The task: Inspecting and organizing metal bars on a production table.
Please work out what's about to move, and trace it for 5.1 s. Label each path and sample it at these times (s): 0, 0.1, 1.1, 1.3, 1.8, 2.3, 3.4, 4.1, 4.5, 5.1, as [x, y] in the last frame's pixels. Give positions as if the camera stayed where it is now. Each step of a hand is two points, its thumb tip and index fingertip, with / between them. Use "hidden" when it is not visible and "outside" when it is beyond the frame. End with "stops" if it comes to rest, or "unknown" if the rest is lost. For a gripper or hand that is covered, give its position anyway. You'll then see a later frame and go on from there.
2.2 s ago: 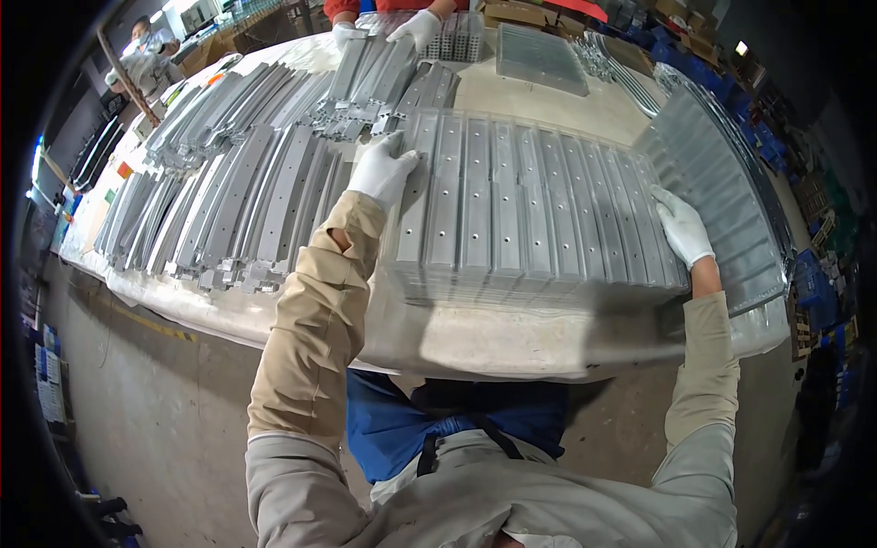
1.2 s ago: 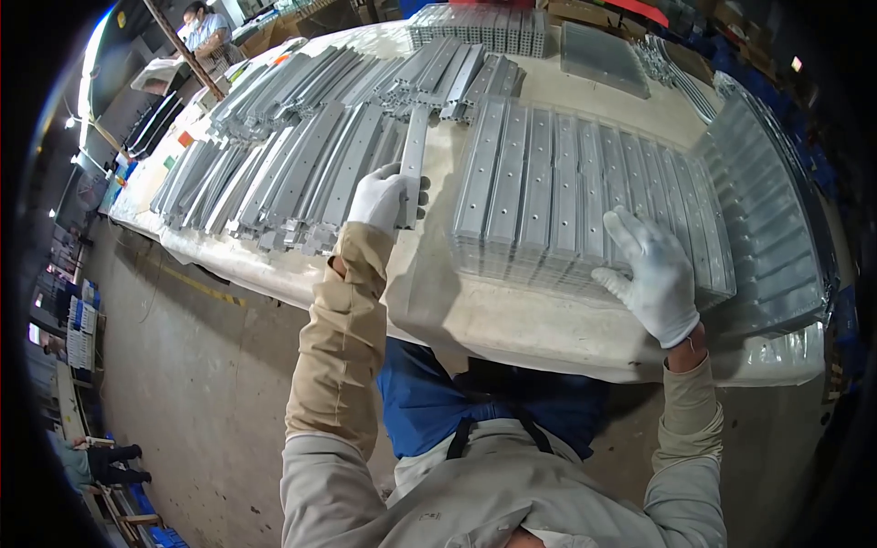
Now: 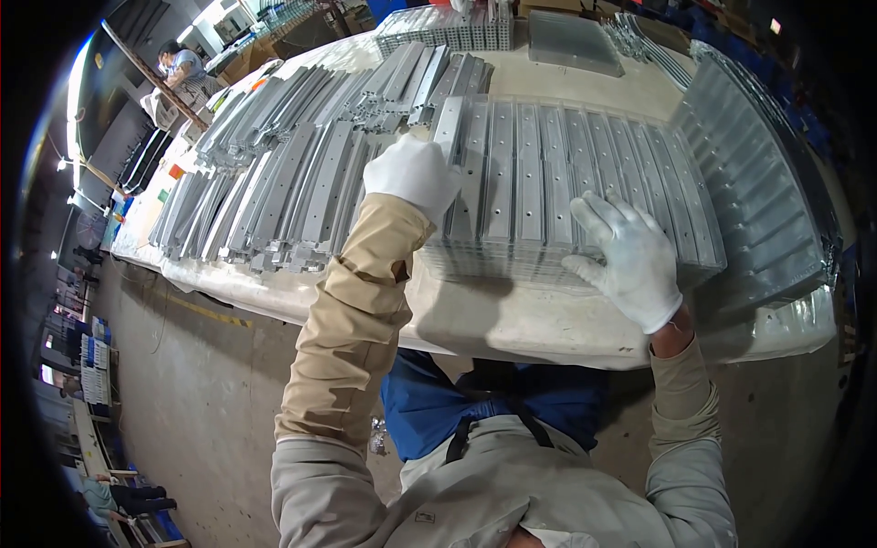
silver metal bar with holes: hidden hidden [345, 170] [344, 178] [486, 172] [480, 169] [467, 167] stops
bunch of silver metal bars: hidden hidden hidden hidden hidden hidden hidden [307, 160] [299, 170] [343, 246]
left hand: [458, 175]/[433, 165] [453, 165]/[430, 152] [334, 203]/[329, 195] [347, 188]/[363, 188] [461, 181]/[447, 167] [447, 186]/[428, 161] [354, 178]/[308, 160] [317, 196]/[284, 167] [320, 191]/[302, 182] [375, 277]/[370, 255]
right hand: [572, 259]/[584, 200] [573, 260]/[585, 201] [582, 258]/[590, 203] [585, 256]/[598, 193] [491, 262]/[485, 210] [503, 245]/[498, 193] [482, 217]/[485, 204] [487, 217]/[492, 194] [491, 215]/[495, 189] [386, 332]/[396, 268]

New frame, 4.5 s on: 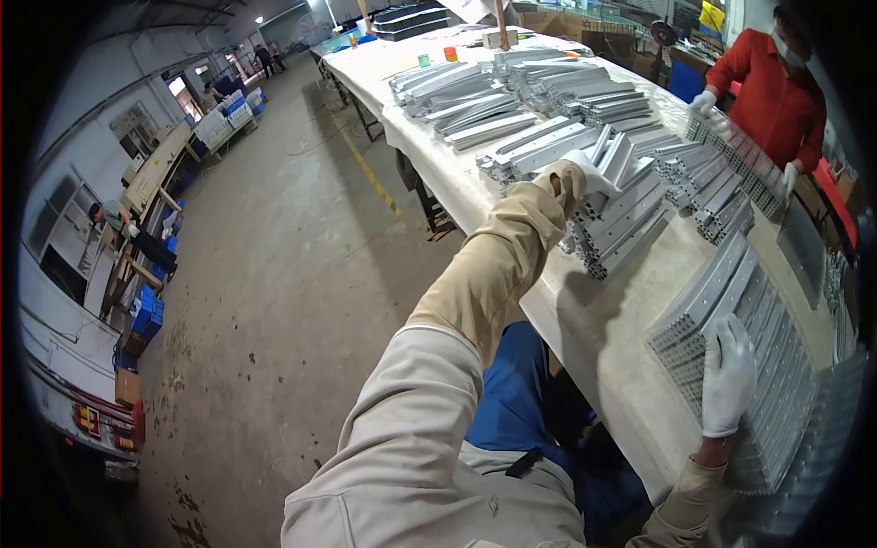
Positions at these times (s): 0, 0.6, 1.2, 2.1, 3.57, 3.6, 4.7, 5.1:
bunch of silver metal bars: [607, 164] [612, 256] [610, 296] [613, 296] [650, 314] [649, 316] [645, 326] [675, 329]
silver metal bar with holes: hidden hidden [690, 294] [745, 306] stops
silver metal bar with holes: hidden hidden hidden hidden [732, 378] [731, 376] [758, 324] [758, 324]
left hand: [614, 197]/[596, 173] [618, 300]/[618, 279] [618, 333]/[617, 320] [620, 335]/[616, 324] [653, 361]/[656, 341] [651, 363]/[654, 342] [644, 376]/[647, 357] [667, 383]/[682, 358]
right hand: [715, 335]/[725, 319] [600, 346]/[641, 311] [686, 411]/[684, 379] [711, 350]/[736, 319] [703, 435]/[697, 414] [699, 431]/[693, 411] [692, 413]/[701, 392] [657, 416]/[693, 384]

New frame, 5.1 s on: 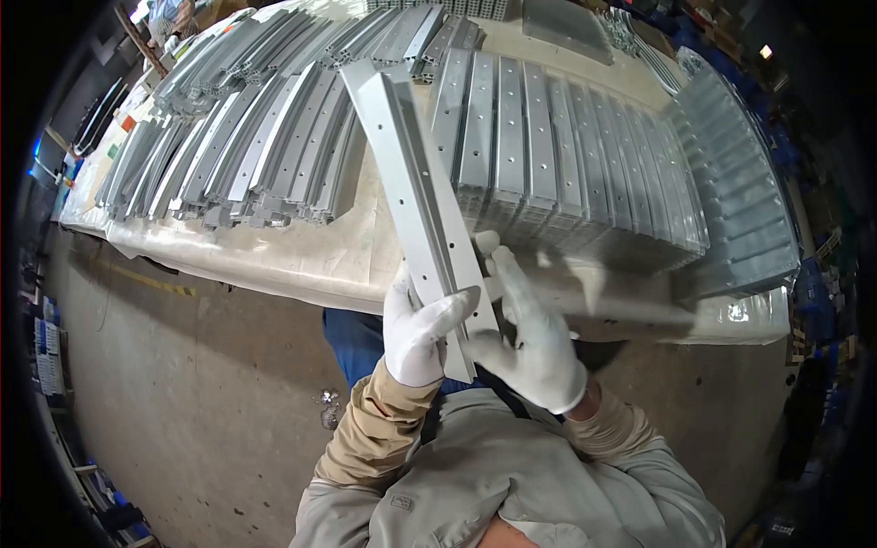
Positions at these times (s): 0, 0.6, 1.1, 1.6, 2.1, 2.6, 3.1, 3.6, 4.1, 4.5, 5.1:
bunch of silver metal bars: [422, 219] [394, 214] [386, 221] [396, 224] [439, 220] [516, 228] hidden hidden hidden hidden hidden
silver metal bar with holes: hidden [602, 200] [606, 222] [576, 179] [574, 132] stops
silver metal bar with holes: hidden hidden hidden hidden hidden hidden [604, 206] [627, 212] [613, 143] stops
silver metal bar with holes: hidden hidden hidden hidden hidden hidden [548, 238] [499, 238] [510, 244] [520, 237] [615, 208]
left hand: [460, 285]/[464, 237] [453, 264]/[443, 234] [440, 275]/[426, 243] [448, 285]/[435, 251] [484, 302]/[477, 265] [544, 317]/[543, 274] [576, 283]/[575, 248] [504, 267]/[522, 255] [519, 274]/[528, 252] [534, 268]/[536, 244] [639, 241]/[620, 213]
right hand: [487, 317]/[502, 253] [624, 283]/[645, 252] [618, 299]/[629, 280] [561, 273]/[585, 223] [575, 207]/[606, 176] [561, 300]/[563, 283] [581, 312]/[576, 306] [623, 290]/[611, 274] [601, 258]/[616, 244] [595, 258]/[609, 231] [605, 309]/[645, 259]

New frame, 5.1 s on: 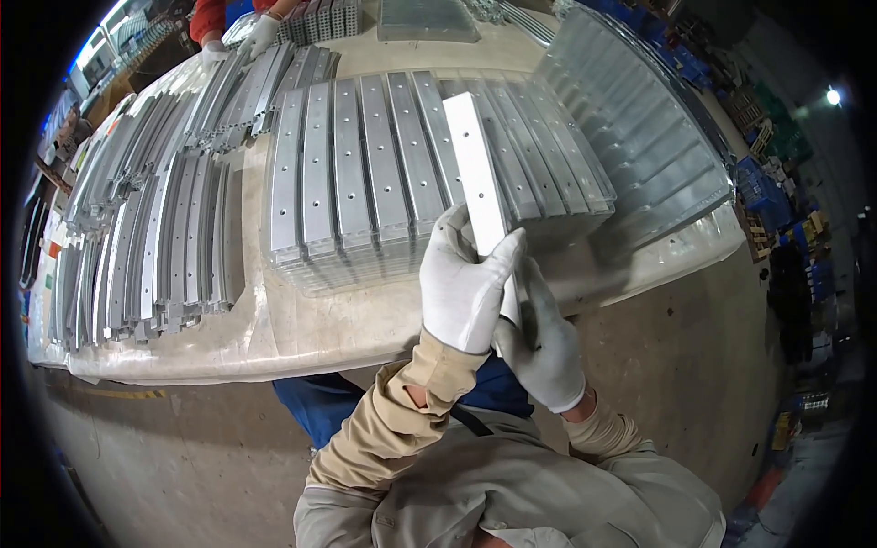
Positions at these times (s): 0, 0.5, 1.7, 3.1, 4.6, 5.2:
silver metal bar with holes: [485, 205] [500, 184] [455, 113] [462, 145] stops
bunch of silver metal bars: hidden hidden hidden hidden [218, 202] [201, 216]
left hand: [519, 234]/[496, 207] [306, 195]/[277, 157] [273, 203]/[260, 181] [323, 262]/[279, 206] [259, 226]/[199, 202] [215, 226]/[210, 227]
right hand: [508, 314]/[535, 249] [549, 239]/[537, 207] [498, 133]/[501, 123] [554, 206]/[587, 156] [484, 314]/[469, 282] [467, 340]/[453, 322]

